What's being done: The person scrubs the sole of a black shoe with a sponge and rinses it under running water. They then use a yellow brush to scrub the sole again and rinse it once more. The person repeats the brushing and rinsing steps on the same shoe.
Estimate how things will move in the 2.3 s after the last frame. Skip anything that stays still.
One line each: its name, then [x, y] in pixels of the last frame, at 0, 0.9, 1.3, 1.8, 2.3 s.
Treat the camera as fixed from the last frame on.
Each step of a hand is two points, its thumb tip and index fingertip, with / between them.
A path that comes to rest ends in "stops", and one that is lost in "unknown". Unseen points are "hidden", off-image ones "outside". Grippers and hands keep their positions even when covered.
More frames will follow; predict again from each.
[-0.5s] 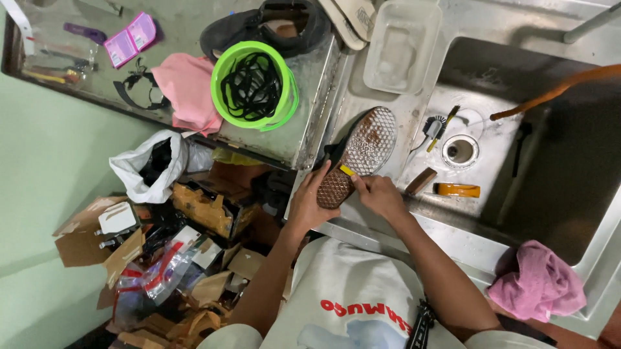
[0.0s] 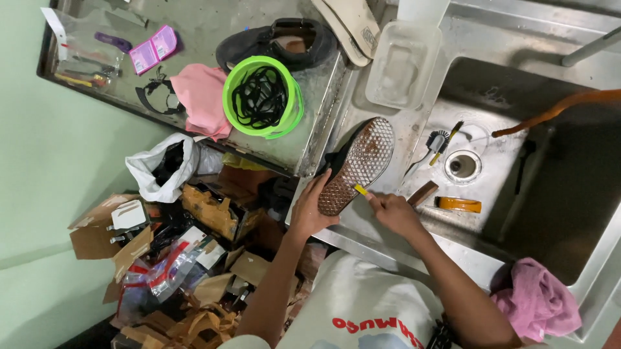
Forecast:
black shoe with brown honeycomb sole: [356, 165] [360, 169] [361, 173] stops
small yellow brush: [363, 192] [344, 163] [360, 176] [373, 191] [373, 183]
right hand: [368, 196]/[382, 220] [356, 174]/[364, 197] [369, 182]/[377, 205] [380, 192]/[387, 209] [377, 180]/[384, 202]

